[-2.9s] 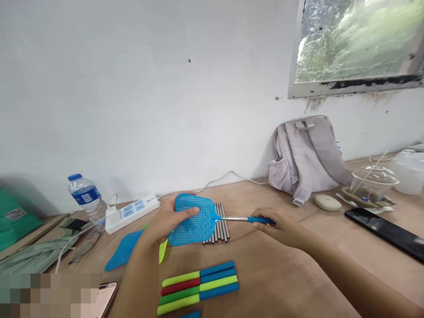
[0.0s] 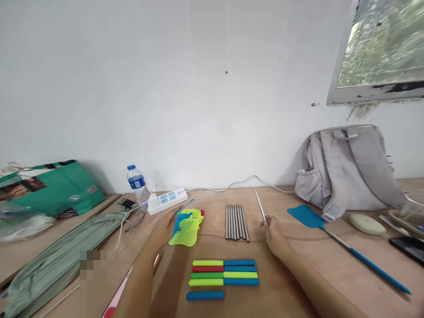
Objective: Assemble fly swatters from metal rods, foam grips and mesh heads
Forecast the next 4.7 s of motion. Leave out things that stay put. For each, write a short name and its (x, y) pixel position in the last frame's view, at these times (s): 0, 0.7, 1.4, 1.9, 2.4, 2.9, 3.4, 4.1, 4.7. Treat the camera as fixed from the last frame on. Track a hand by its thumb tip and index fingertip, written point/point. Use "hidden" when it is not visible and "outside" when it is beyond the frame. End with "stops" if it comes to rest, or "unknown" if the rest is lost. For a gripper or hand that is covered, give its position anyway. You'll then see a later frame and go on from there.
blue mesh swatter head: (180, 218) (199, 220) (201, 229) (208, 232) (211, 235) (214, 235) (282, 170) (346, 199) (386, 209)
telescopic metal rod: (260, 207) (256, 217) (257, 227) (257, 231) (259, 234) (265, 237) (277, 226) (275, 223) (288, 228)
blue foam grip: (205, 295) (205, 295) (205, 295) (205, 295) (205, 295) (205, 295) (221, 294) (232, 297) (234, 242)
left hand: (183, 214)/(185, 206) (192, 204)/(191, 198) (210, 228)/(204, 212) (215, 233)/(209, 216) (219, 236)/(211, 218) (198, 207)/(214, 215) (227, 281)/(218, 290) (229, 308)/(232, 298) (253, 244)/(259, 236)
right hand: (265, 223)/(259, 219) (270, 225)/(264, 221) (270, 231)/(266, 228) (265, 232)/(266, 240) (262, 234)/(265, 243) (270, 243)/(265, 242) (271, 212)/(275, 214) (295, 196)/(292, 222) (318, 198)/(322, 231)

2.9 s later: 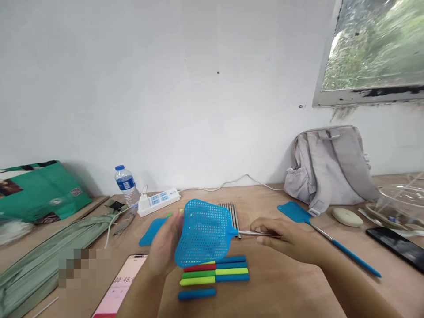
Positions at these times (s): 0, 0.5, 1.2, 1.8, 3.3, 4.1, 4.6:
blue mesh swatter head: (205, 233) (271, 169) (327, 194) (361, 201) (339, 228) (268, 179) (317, 217)
telescopic metal rod: (255, 233) (266, 222) (264, 220) (275, 224) (285, 254) (250, 225) (256, 240)
blue foam grip: (197, 293) (214, 292) (225, 294) (231, 239) hidden (235, 270) (225, 249)
left hand: (188, 206)/(205, 214) (218, 278)/(209, 287) (220, 304)/(224, 294) (242, 240)/(248, 232) unknown
right hand: (259, 238)/(255, 238) (261, 209)/(265, 211) (282, 193)/(280, 218) (302, 194)/(305, 224) (286, 235)/(289, 250) (285, 198)/(277, 199) (321, 226)/(312, 211)

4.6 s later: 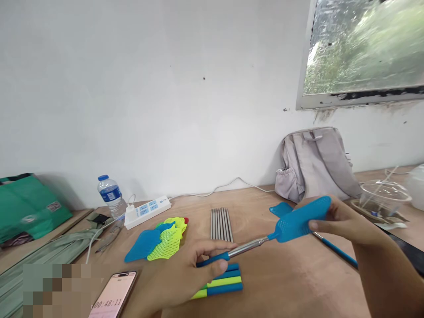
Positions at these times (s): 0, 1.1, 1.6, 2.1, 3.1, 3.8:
blue mesh swatter head: (303, 219) (326, 226) (306, 216) (292, 210) (200, 176) (256, 209)
telescopic metal rod: (245, 247) (258, 250) (246, 239) (237, 232) (219, 213) (289, 223)
blue foam grip: (212, 261) (203, 264) (201, 254) (200, 247) (234, 246) (321, 240)
left hand: (228, 265)/(233, 251) (225, 263)/(207, 270) unknown
right hand: (307, 228)/(299, 213) (312, 234)/(312, 227) unknown

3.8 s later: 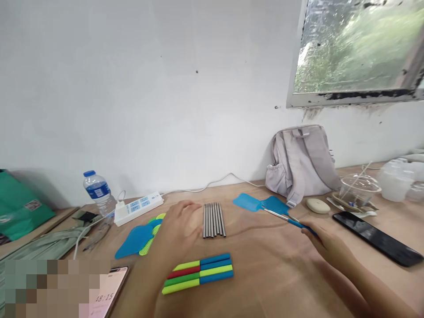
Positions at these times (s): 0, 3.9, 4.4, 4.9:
blue mesh swatter head: (248, 202) (85, 269) (87, 273) (125, 266)
telescopic metal rod: (277, 215) (232, 241) (235, 244) (228, 247)
blue foam grip: (305, 229) (328, 223) (338, 228) (300, 233)
left hand: (202, 222)/(204, 208) (66, 269)/(63, 260) (76, 268)/(63, 267) unknown
right hand: (302, 229)/(295, 225) (316, 225)/(323, 225) (323, 218)/(328, 225) (285, 225)/(290, 233)

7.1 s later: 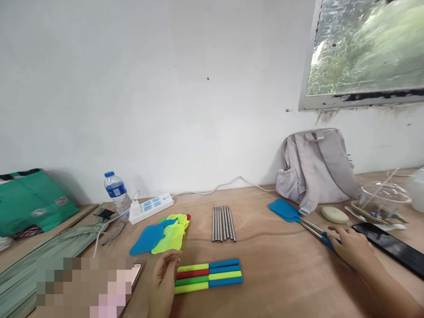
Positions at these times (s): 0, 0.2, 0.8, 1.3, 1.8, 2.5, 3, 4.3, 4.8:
blue mesh swatter head: (150, 238) (150, 238) (150, 238) (148, 241) (159, 237) (168, 268) (172, 277) (162, 271) (139, 273)
telescopic metal rod: (233, 223) (233, 223) (233, 223) (235, 221) (253, 219) (235, 239) (224, 265) (223, 279) (208, 256)
left hand: (178, 257)/(178, 255) (187, 263)/(191, 268) (205, 282)/(212, 278) (160, 253)/(162, 233) (159, 253)/(167, 234) (181, 262)/(191, 249) (201, 271)/(200, 270) (218, 284)/(224, 267) (193, 262)/(197, 256)

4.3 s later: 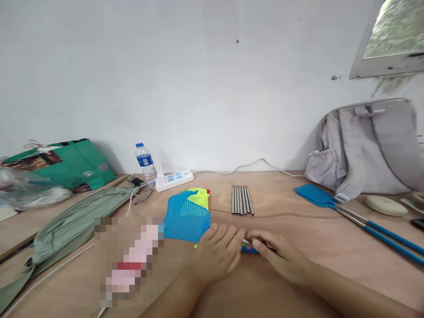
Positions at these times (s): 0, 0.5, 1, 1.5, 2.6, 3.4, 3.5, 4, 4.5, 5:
blue mesh swatter head: (186, 220) (166, 219) (165, 223) (167, 223) (190, 226) (185, 231) (185, 237) (188, 246) (189, 214) (198, 205)
telescopic metal rod: (244, 242) (228, 221) (222, 215) (224, 216) (247, 247) (237, 239) (239, 242) (241, 250) (241, 234) (235, 225)
blue foam grip: (248, 250) (247, 248) (250, 254) (272, 231) (281, 261) (268, 249) (269, 248) (266, 254) (264, 245) (265, 240)
left hand: (238, 245)/(245, 232) (213, 224)/(217, 220) (209, 219)/(212, 217) (211, 219)/(214, 218) (245, 248)/(244, 245) (229, 239)/(224, 242) (231, 244)/(227, 245) (236, 252)/(233, 252) (231, 244)/(239, 239) (220, 224)/(220, 215)
right hand: (256, 241)/(246, 242) (258, 255)/(254, 250) (260, 253)/(259, 252) (272, 215)/(268, 221) (260, 254)/(262, 270) (265, 245)/(268, 262) (264, 247)/(268, 262) (259, 250)/(265, 266) (260, 243)/(258, 257) (262, 241)/(246, 234)

